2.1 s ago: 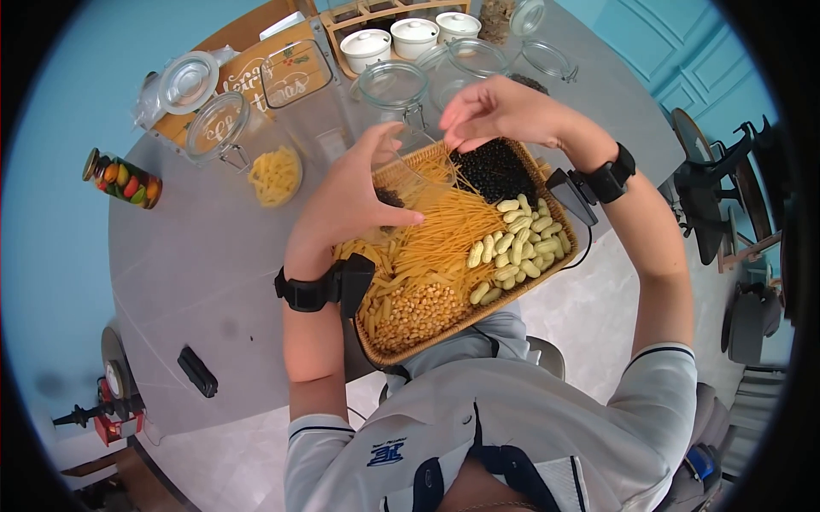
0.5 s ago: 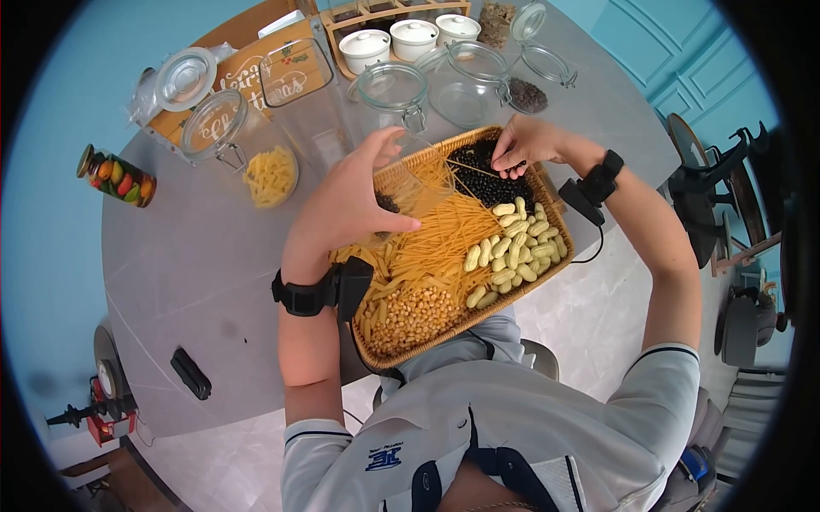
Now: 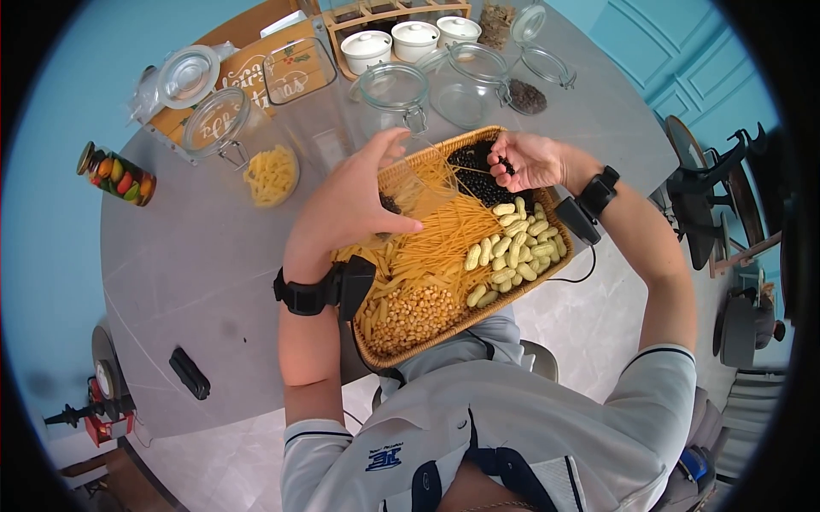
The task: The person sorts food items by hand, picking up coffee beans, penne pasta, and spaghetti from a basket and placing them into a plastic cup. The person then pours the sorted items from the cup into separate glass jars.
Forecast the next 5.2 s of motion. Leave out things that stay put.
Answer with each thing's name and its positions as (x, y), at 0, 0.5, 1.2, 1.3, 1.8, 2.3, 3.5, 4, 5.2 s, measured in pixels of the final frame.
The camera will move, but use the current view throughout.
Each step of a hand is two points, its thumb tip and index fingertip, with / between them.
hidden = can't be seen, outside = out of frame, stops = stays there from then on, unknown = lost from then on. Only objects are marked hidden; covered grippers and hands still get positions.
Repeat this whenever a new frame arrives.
handful of dark beans: (507, 165) (434, 175) hidden hidden hidden hidden hidden hidden hidden
right hand: (487, 147)/(496, 158) (422, 157)/(409, 174) (491, 189)/(472, 171) (486, 195)/(468, 173) (476, 192)/(468, 172) (481, 168)/(480, 168) (491, 158)/(480, 155) (510, 191)/(485, 172) (409, 186)/(402, 187)

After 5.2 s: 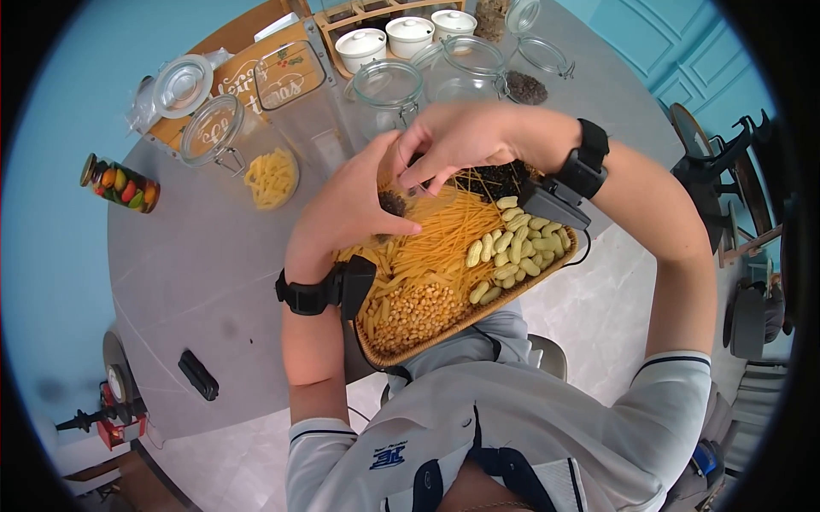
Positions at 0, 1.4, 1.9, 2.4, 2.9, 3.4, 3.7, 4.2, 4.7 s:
clear plastic cup: (406, 192) (410, 188) (411, 190) (409, 188) (410, 190) (415, 196) (424, 226) (407, 225) (399, 203)
handful of dark beans: hidden hidden (500, 154) (503, 155) (514, 161) (486, 157) (466, 168) (492, 160) (495, 159)
left hand: (420, 229)/(407, 135) (419, 230)/(405, 134) (418, 232)/(405, 134) (417, 231)/(403, 134) (417, 232)/(405, 137) (419, 245)/(423, 141) (418, 272)/(448, 170) (402, 273)/(425, 174) (403, 249)/(403, 147)
right hand: (403, 185)/(397, 186) (500, 180)/(481, 167) (493, 168)/(487, 162) (496, 154)/(493, 154) (506, 164)/(501, 164) (477, 156)/(472, 158) (462, 175)/(454, 177) (481, 159)/(473, 164) (486, 152)/(477, 158)

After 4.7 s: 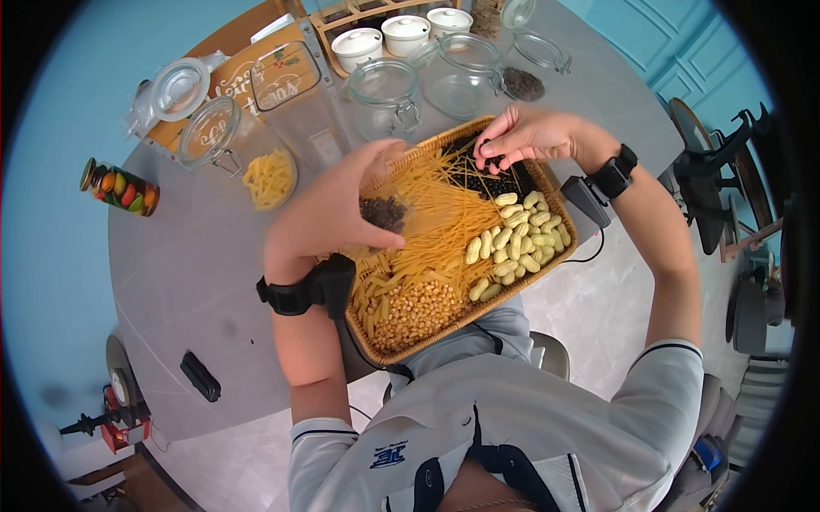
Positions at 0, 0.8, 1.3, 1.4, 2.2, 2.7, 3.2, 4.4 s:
clear plastic cup: (396, 200) (397, 177) (404, 163) (396, 161) (449, 48) (425, 47) (407, 45) (344, 117)
left hand: (401, 246)/(399, 144) (423, 229)/(402, 122) (419, 225)/(387, 116) (416, 213)/(375, 107) (318, 118)/(296, 82) (295, 120)/(287, 85) (284, 116)/(292, 107) (390, 151)/(300, 77)
right hand: (483, 148)/(474, 154) (413, 190)/(399, 186) (430, 142)/(424, 129) (436, 165)/(436, 96) (458, 81)/(436, 13) (462, 62)/(401, 20) (450, 37)/(381, 27) (480, 186)/(483, 167)

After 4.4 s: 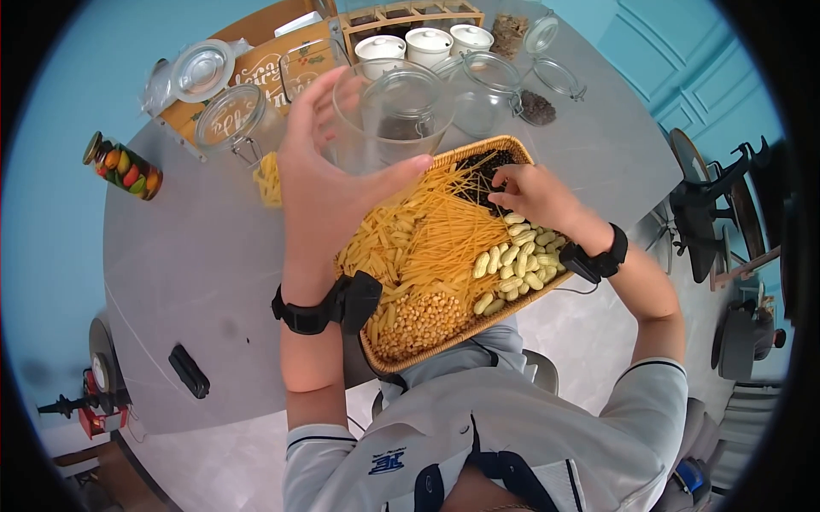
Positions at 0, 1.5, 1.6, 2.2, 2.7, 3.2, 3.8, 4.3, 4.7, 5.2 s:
clear plastic cup: (384, 120) (385, 129) (387, 130) (393, 133) (401, 137) (429, 151) (441, 169) (432, 167) (423, 160) (423, 161)
left hand: (427, 160)/(344, 73) (414, 167)/(352, 76) (415, 167)/(354, 77) (416, 170)/(360, 78) (423, 176)/(372, 82) (447, 193)/(406, 100) (454, 215)/(430, 120) (446, 213)/(416, 116) (437, 210)/(398, 103) (438, 211)/(401, 103)
right hand: (492, 203)/(497, 185) (508, 196)/(501, 188) (508, 197)/(501, 188) (507, 209)/(488, 183) (503, 210)/(491, 193) (504, 188)/(501, 181) (459, 181)/(436, 173) (486, 147)/(475, 140) (505, 204)/(489, 190) (487, 208)/(466, 195)

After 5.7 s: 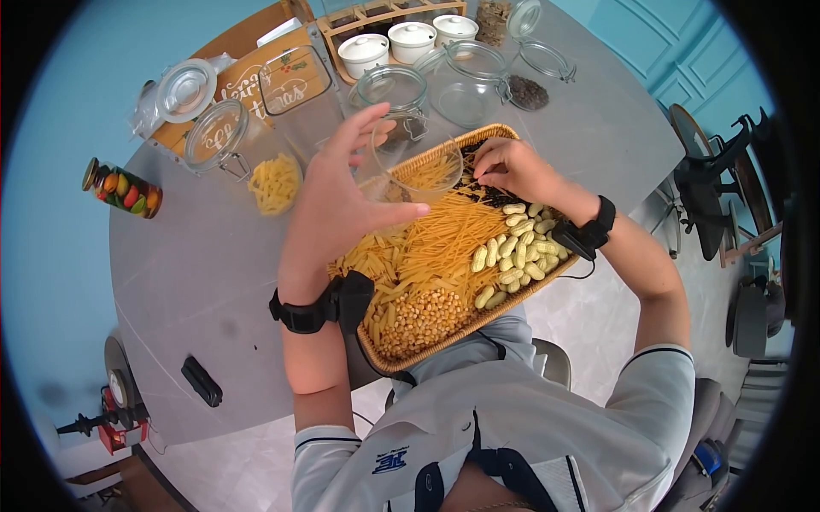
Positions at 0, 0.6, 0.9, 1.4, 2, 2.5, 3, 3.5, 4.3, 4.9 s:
clear plastic cup: (409, 161) (421, 170) (421, 175) (427, 175) (425, 176) stops
pinch of dark beans: hidden hidden hidden hidden hidden hidden hidden hidden (510, 157) (434, 176)
left hand: (425, 210)/(384, 106) (437, 217)/(407, 118) (436, 221)/(412, 123) (437, 222)/(414, 125) (435, 223)/(413, 122) (429, 222)/(406, 122) (428, 222)/(403, 125) unknown
right hand: (483, 183)/(476, 173) (435, 176)/(423, 169) (478, 161)/(473, 156) (491, 206)/(490, 197) (511, 154)/(505, 148) (552, 58)/(550, 48) (517, 180)/(503, 170) (508, 165)/(487, 159) (502, 169)/(493, 158) (440, 191)/(416, 178)

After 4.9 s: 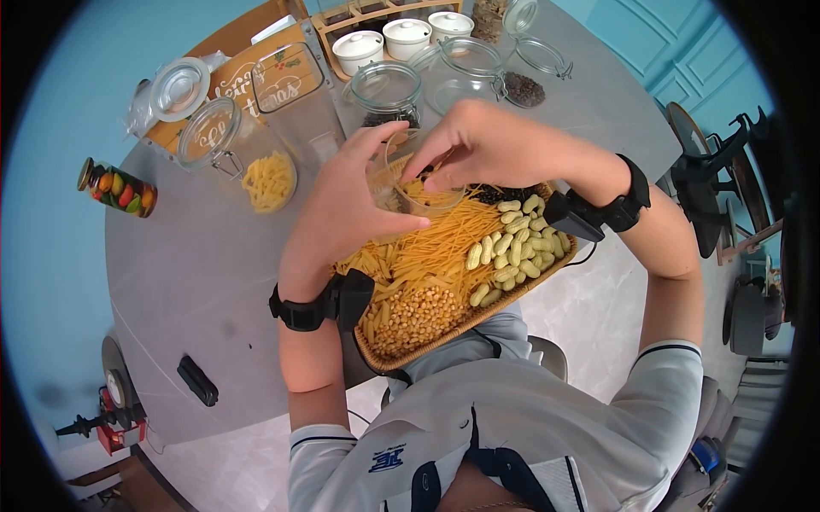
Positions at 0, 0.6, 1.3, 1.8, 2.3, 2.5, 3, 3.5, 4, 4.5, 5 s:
clear plastic cup: (414, 174) (412, 176) (408, 175) (404, 174) (404, 173) (404, 174) (405, 176) (412, 179) (414, 181) (409, 181) (357, 157)
pinch of dark beans: hidden hidden hidden hidden hidden hidden (498, 144) (480, 118) (431, 173) hidden hidden
left hand: (426, 223)/(406, 124) (420, 223)/(401, 122) (416, 222)/(396, 124) (412, 222)/(390, 124) (411, 221)/(391, 124) (411, 222)/(391, 125) (412, 222)/(392, 126) (421, 225)/(404, 129) (424, 230)/(407, 129) (418, 228)/(397, 129) (372, 213)/(330, 105)
right hand: (434, 188)/(409, 175) (498, 148)/(480, 138) (479, 175)/(476, 171) (493, 144)/(474, 139) (485, 157)/(469, 153) (490, 160)/(475, 151) (495, 158)/(486, 146) (473, 132)/(464, 123) (438, 197)/(416, 184) (430, 165)/(406, 150) (404, 212)/(390, 208)

